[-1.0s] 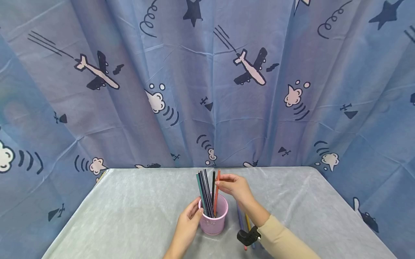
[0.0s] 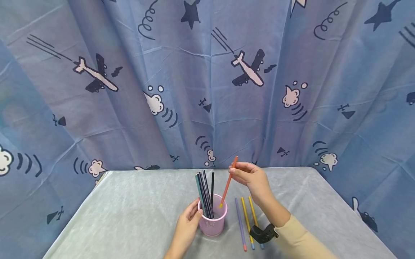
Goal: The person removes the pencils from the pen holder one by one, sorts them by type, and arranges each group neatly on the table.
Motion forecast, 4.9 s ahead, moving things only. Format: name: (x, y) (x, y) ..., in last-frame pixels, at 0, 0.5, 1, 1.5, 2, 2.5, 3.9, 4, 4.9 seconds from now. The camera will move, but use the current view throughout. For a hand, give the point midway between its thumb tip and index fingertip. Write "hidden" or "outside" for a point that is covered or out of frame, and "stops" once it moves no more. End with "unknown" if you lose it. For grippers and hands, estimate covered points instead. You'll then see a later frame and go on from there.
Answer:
orange pencil with yellow eraser: (229, 182) (243, 176) (254, 184) (259, 192) (261, 203) (264, 209) (263, 220) (263, 220) (257, 207)
right hand: (237, 167) (253, 162) (259, 168) (264, 173) (265, 185) (266, 191) (264, 204) (264, 204) (241, 183)

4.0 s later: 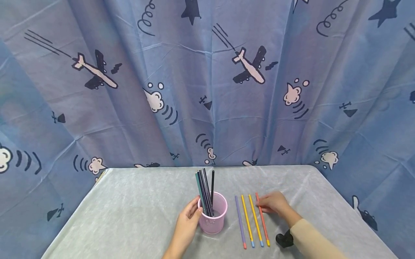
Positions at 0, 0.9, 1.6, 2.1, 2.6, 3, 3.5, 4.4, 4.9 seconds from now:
black pencil with gold ferrule: (213, 193) (213, 193) (213, 193) (212, 193) (213, 193) (217, 187) (231, 173) (265, 185) (272, 197)
right hand: (264, 203) (242, 181) (223, 180) (220, 178) (220, 178) (225, 169) (241, 155) (271, 164) (275, 175)

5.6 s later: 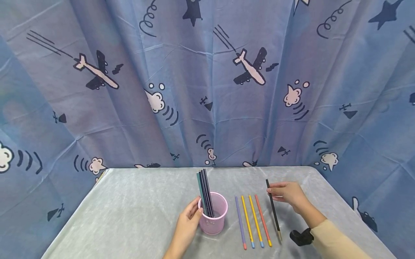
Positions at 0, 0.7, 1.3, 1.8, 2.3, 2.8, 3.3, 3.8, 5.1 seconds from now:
black pencil with gold ferrule: (274, 210) (272, 218) stops
right hand: (275, 189) (272, 196) (271, 200) (271, 199) (256, 190) (239, 192) (231, 197) stops

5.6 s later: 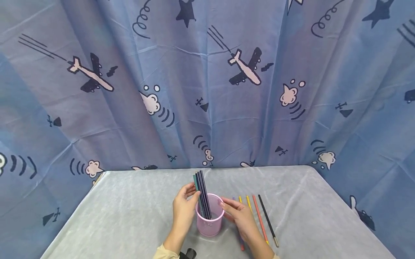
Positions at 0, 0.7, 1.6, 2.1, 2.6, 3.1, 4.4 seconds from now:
teal green pencil: (198, 196) (199, 196) (185, 185) (178, 189) (182, 207) (178, 216) (176, 227)
left hand: (204, 187) (205, 188) (190, 176) (183, 178) (191, 190) (188, 200) (186, 211)

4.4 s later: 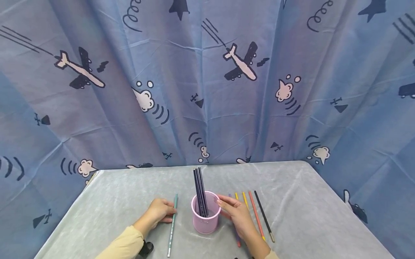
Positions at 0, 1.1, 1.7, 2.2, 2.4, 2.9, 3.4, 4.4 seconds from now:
left hand: (183, 209) (183, 207) (190, 189) (199, 184) (201, 182) (204, 181) (204, 181) (200, 178)

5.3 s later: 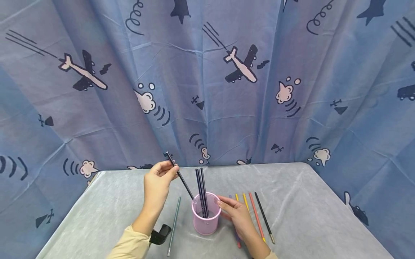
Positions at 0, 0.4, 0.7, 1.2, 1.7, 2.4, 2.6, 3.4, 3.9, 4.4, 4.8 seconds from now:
dark navy striped pencil: (181, 178) (173, 179) (170, 183) (167, 193) (167, 204) (167, 216) (166, 219) (165, 223) stops
left hand: (183, 166) (175, 166) (172, 168) (175, 174) (177, 183) (180, 195) (179, 199) (178, 206) (177, 207) (182, 193) (192, 187)

